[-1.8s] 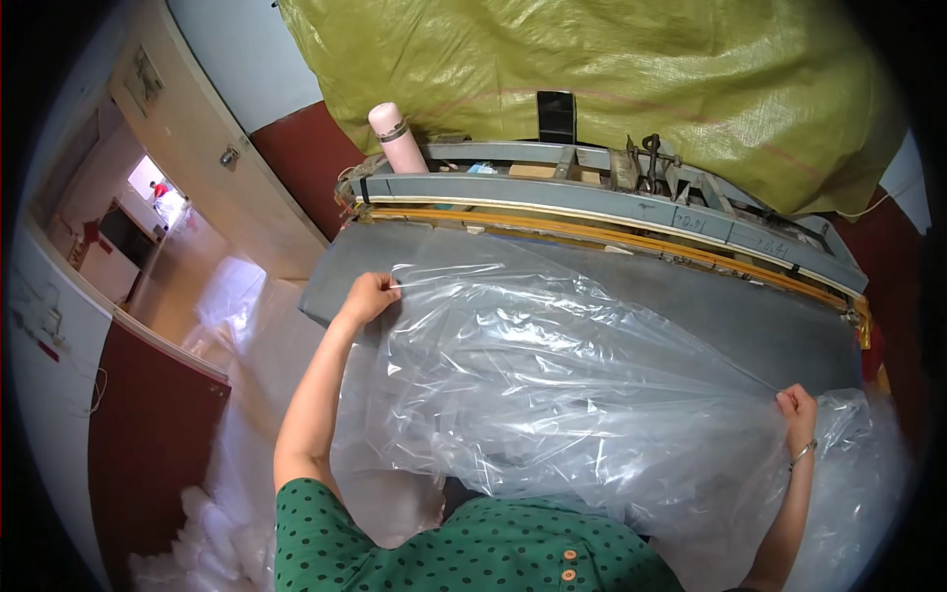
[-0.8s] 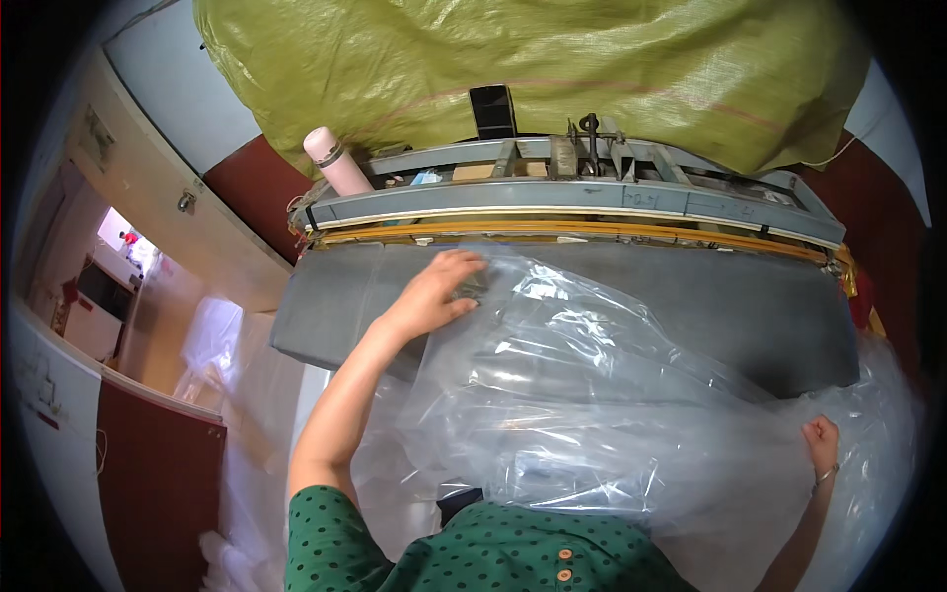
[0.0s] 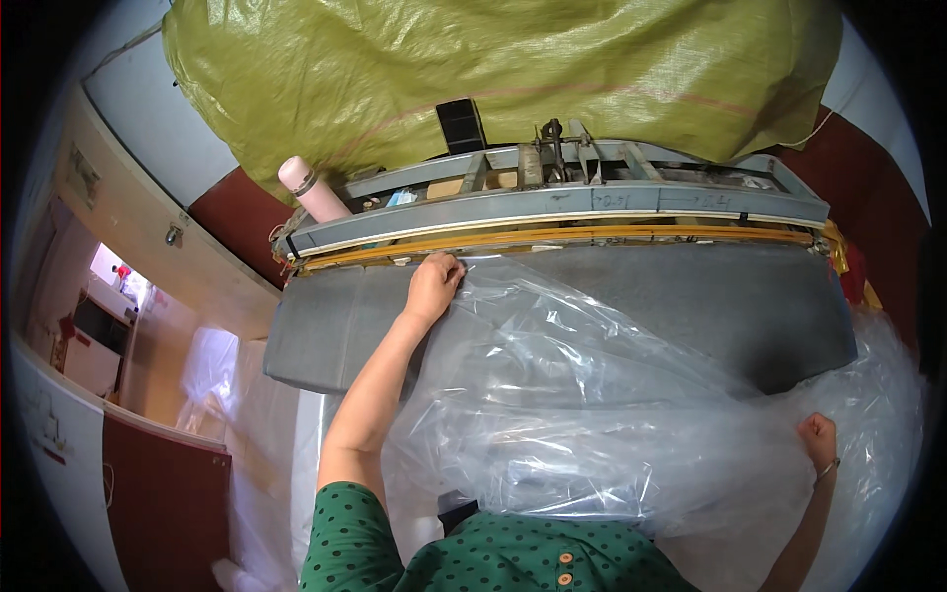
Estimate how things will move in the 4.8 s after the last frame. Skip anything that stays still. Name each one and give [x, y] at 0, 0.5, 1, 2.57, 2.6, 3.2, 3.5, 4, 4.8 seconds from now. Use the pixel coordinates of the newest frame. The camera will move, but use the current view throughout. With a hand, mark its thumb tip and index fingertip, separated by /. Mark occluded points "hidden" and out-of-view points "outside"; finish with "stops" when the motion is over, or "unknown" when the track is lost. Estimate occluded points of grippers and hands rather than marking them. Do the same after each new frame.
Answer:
clear plastic sheeting: [584, 403] [590, 418] [589, 420] [572, 358] [573, 358] [569, 369] [559, 386] [542, 401] [539, 409]
left hand: [463, 267]/[459, 267] [486, 278]/[478, 276] [494, 272]/[484, 267] [368, 251]/[368, 259] [369, 251]/[368, 258] [383, 312]/[360, 301] [398, 325]/[393, 321] [540, 361]/[524, 310] [383, 435]/[380, 422]
right hand: [802, 429]/[806, 436] [805, 458]/[807, 463] [803, 462]/[806, 468] [758, 231]/[763, 240] [759, 232]/[764, 242] [755, 239]/[757, 245] [794, 367]/[796, 376] [730, 334]/[734, 330] [730, 182]/[724, 184]

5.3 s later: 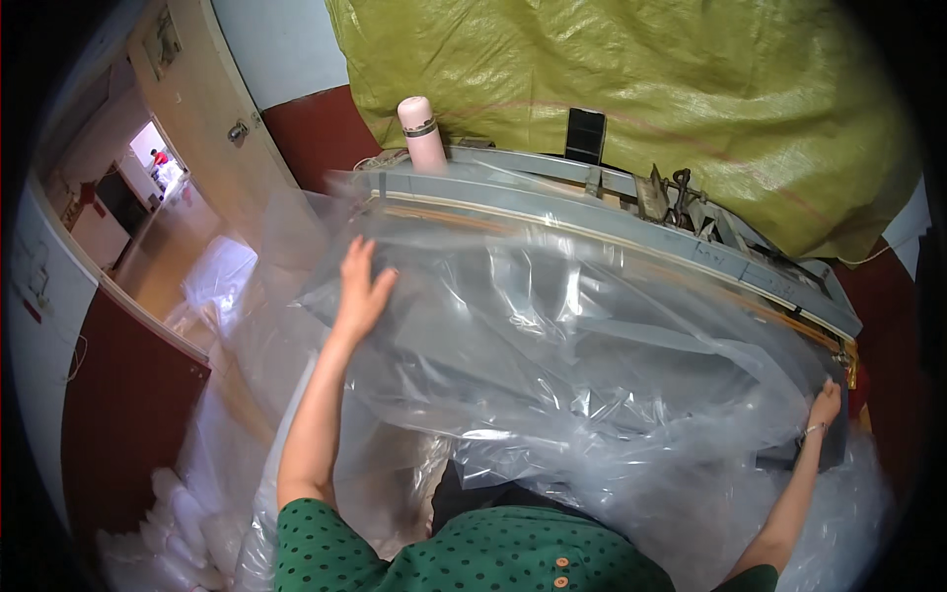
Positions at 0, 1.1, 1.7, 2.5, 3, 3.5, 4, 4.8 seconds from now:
clear plastic sheeting: [570, 355] [517, 361] [385, 390] [383, 416] [460, 348] [648, 438] [723, 443] [682, 448]
left hand: [375, 268]/[360, 249] [334, 385]/[335, 378] [281, 430]/[280, 428] [268, 404]/[269, 396] [313, 505]/[314, 471] [643, 344]/[658, 298] [756, 320]/[744, 320] [627, 359]/[622, 357]
right hand: [832, 381]/[830, 386] [844, 289]/[848, 282] [413, 373]/[397, 331] [542, 297]/[527, 194] [715, 270]/[697, 270] [701, 468]/[697, 466] [778, 343]/[739, 342] [789, 384]/[788, 392]

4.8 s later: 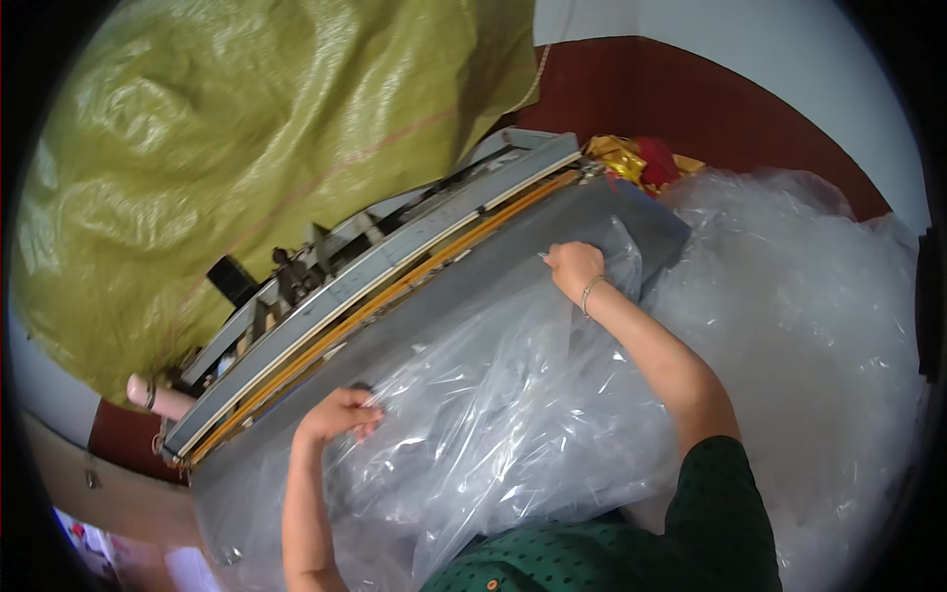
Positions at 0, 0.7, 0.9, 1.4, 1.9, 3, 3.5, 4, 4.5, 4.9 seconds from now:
clear plastic sheeting: [503, 414] [502, 406] [462, 436] [419, 474] [437, 446] [426, 465] [423, 429] [413, 424] [416, 423] [350, 479]
left hand: [382, 414]/[379, 416] [322, 478]/[322, 470] [274, 498]/[276, 501] [273, 529]/[271, 530] [285, 556]/[246, 518] [275, 451]/[268, 447] [209, 450]/[215, 454] [218, 433]/[223, 440] [222, 429]/[223, 432] [201, 505]/[197, 508]
right hand: [549, 258]/[558, 261] [622, 231]/[626, 230] [633, 220]/[637, 223] [634, 210]/[640, 212] [634, 208]/[640, 211] [667, 198]/[664, 196] [593, 182]/[595, 187] [548, 189]/[552, 191] [581, 181]/[584, 178] [346, 330]/[349, 318]

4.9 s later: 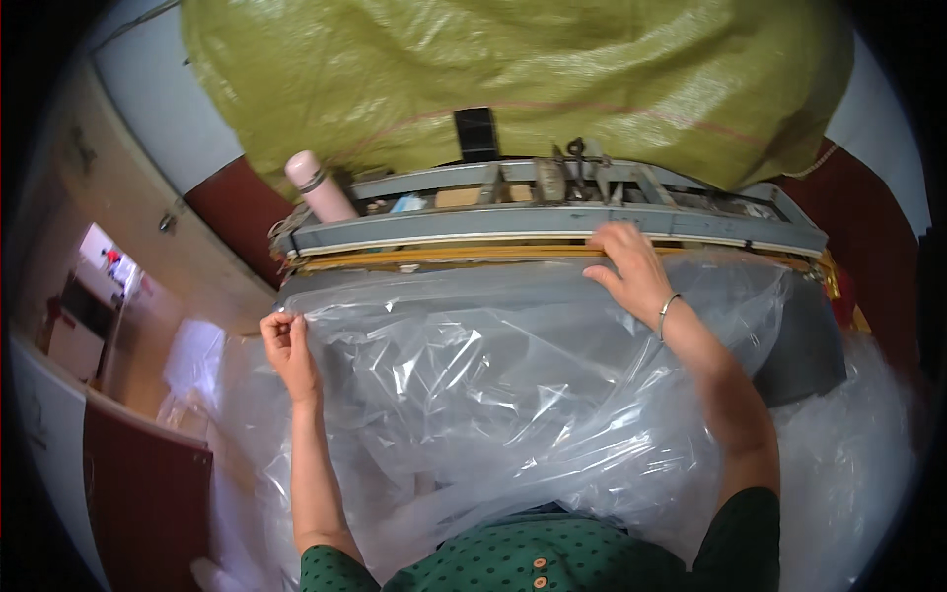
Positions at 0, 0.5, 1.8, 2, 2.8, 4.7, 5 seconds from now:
clear plastic sheeting: [511, 392] [542, 421] [555, 426] [565, 429] [581, 397] stops
left hand: [301, 315]/[295, 316] [382, 400]/[364, 369] [471, 404]/[460, 356] [462, 386]/[442, 341] [358, 271]/[360, 275] [487, 145]/[438, 125] [493, 144]/[443, 124]
right hand: [603, 258]/[611, 250] [773, 336]/[783, 343] [824, 381]/[829, 392] [829, 391]/[834, 401] [803, 299]/[801, 302] [785, 310]/[787, 314] [787, 312]/[788, 316]

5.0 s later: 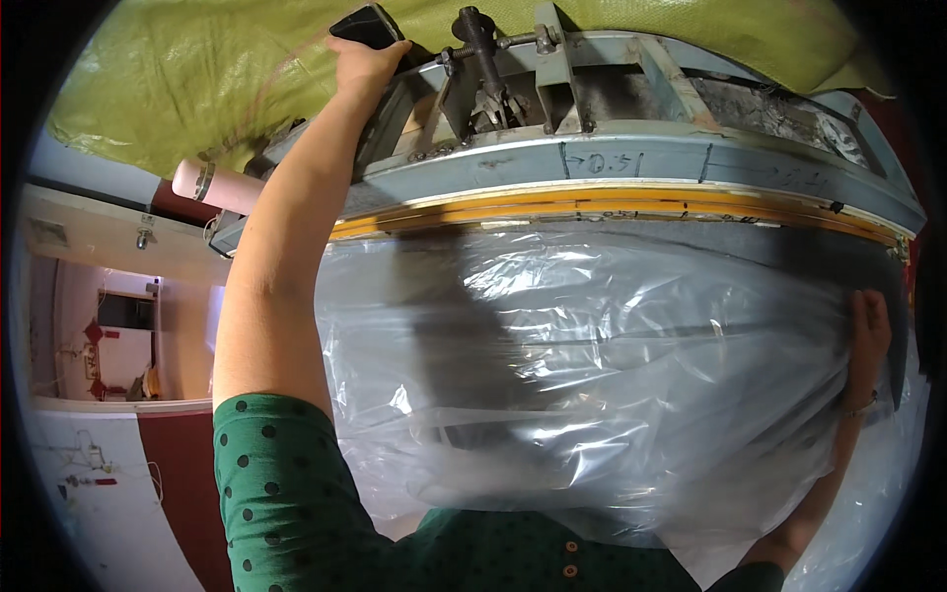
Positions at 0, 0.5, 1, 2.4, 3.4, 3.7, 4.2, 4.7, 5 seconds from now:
clear plastic sheeting: [577, 370] [576, 376] [568, 357] [458, 407] [414, 418] [408, 402] [423, 390] [441, 382] [438, 380]
left hand: [411, 46]/[338, 44] [396, 49]/[339, 48] [382, 358]/[362, 307] [271, 490]/[267, 482] [156, 378]/[177, 360] unknown
right hand: [859, 295]/[858, 299] [860, 287]/[859, 294] [855, 273]/[853, 275] [416, 384]/[379, 313] [449, 298]/[450, 280] [465, 280]/[464, 268] [478, 269]/[478, 260] [491, 276]/[479, 261] [491, 278]/[478, 261]

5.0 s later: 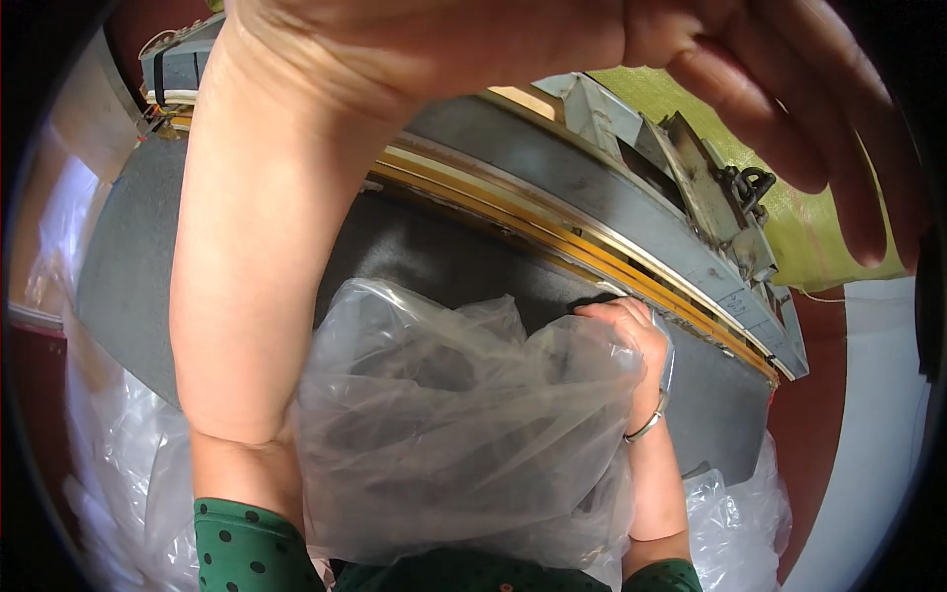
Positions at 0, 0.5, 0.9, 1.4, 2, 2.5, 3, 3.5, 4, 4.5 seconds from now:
clear plastic sheeting: [466, 429] [467, 429] [467, 429] [467, 428] [455, 436] [446, 442] [507, 493] [596, 558] [612, 587] outside

